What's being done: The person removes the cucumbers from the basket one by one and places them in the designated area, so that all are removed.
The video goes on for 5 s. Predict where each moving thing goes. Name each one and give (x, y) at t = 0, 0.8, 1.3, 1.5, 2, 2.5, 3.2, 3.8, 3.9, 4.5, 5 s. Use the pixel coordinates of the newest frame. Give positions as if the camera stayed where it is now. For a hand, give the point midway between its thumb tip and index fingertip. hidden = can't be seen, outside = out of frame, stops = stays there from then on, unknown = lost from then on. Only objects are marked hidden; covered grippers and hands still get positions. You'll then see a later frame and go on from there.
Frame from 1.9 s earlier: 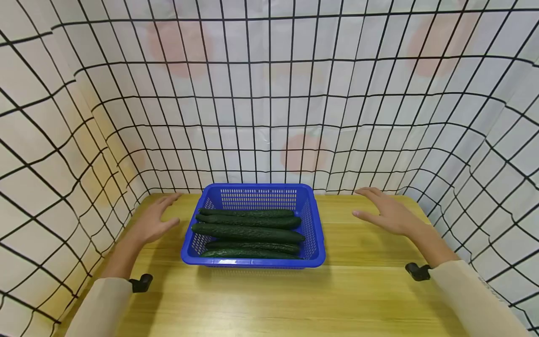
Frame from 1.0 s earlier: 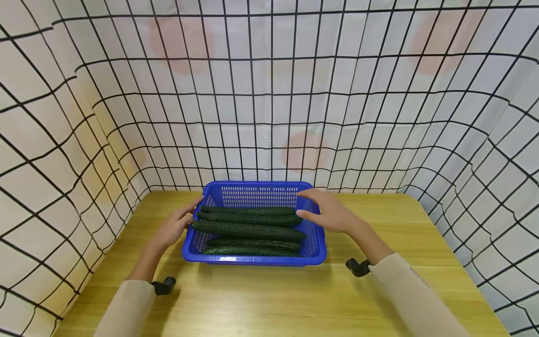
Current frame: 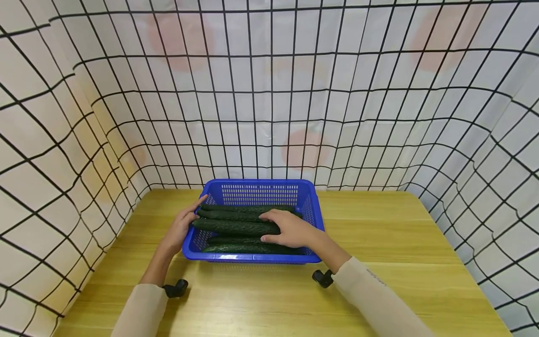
dark green cucumber: (249, 228) (250, 228) (251, 226) (254, 225) (268, 216) (304, 202) (353, 198) (374, 201) (373, 203) (372, 208) (369, 210)
right hand: (264, 228) (264, 229) (259, 227) (258, 226) (272, 213) (308, 203) (356, 197) (379, 201) (379, 203) (370, 207) (367, 208)

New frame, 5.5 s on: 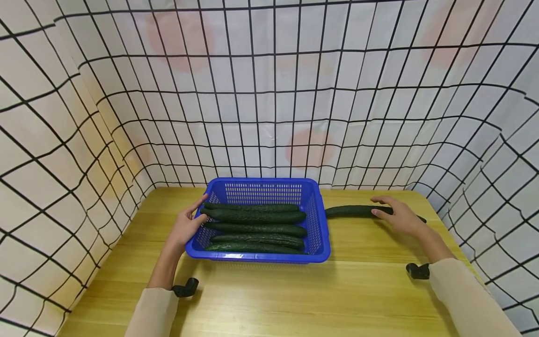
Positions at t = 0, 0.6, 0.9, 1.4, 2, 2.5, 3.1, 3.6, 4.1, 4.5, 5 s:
dark green cucumber: (253, 207) (253, 207) (253, 207) (253, 207) (253, 207) (253, 207) (253, 207) (252, 206) (252, 206) (252, 200) (250, 190)
right hand: (374, 204) (364, 195) (347, 193) (318, 189) (286, 183) (271, 186) (264, 203) (261, 205) (260, 205) (261, 199) (263, 189)

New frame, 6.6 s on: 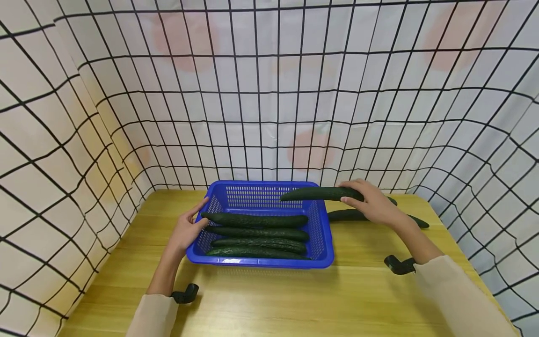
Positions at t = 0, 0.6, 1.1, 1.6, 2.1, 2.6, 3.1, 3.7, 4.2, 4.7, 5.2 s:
dark green cucumber: (339, 194) (379, 204) (385, 217) (384, 225) (383, 227) stops
right hand: (344, 192) (381, 203) (387, 214) (382, 223) (379, 226) (377, 218) (358, 204) (327, 197) (299, 201) (280, 208) (274, 216)

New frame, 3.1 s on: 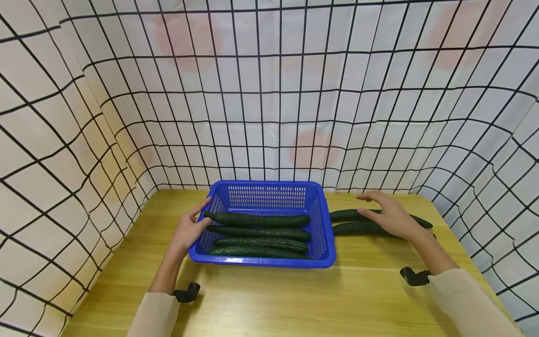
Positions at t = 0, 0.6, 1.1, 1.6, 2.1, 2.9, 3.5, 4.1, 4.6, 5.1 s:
dark green cucumber: (257, 221) (257, 221) (257, 221) (257, 221) (257, 221) (257, 220) (257, 212) (266, 207) (292, 203) (328, 209)
right hand: (360, 204) (329, 197) (301, 201) (282, 208) (276, 216) (274, 220) (275, 211) (281, 204) (307, 203) (343, 208)

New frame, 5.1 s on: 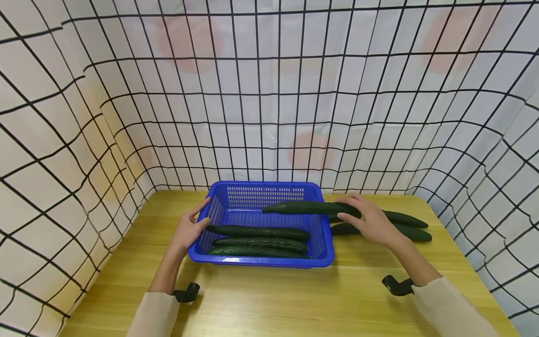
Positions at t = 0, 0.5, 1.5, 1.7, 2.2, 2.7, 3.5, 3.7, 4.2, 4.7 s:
dark green cucumber: (326, 209) (363, 214) (397, 232) (395, 238) (391, 239) (390, 238) (389, 243) stops
right hand: (340, 208) (373, 213) (407, 235) (401, 238) (395, 239) (395, 237) (369, 209) (352, 205) (311, 201) (285, 200)

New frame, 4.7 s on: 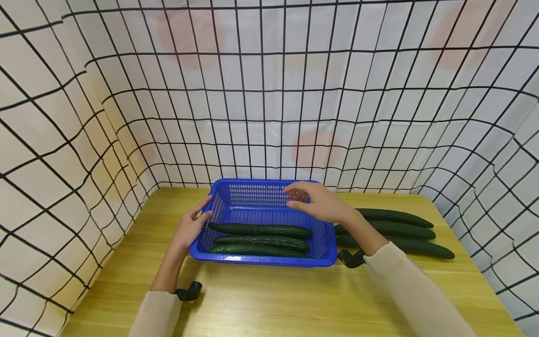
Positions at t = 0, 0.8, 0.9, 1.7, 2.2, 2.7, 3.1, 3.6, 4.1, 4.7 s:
dark green cucumber: (260, 229) (260, 229) (260, 229) (260, 229) (261, 230) (261, 221) (261, 212) (267, 204) (285, 198) (331, 201)
right hand: (288, 199) (265, 204) (264, 203) (263, 222) (265, 230) (266, 224) (266, 212) (273, 204) (294, 198) (338, 200)

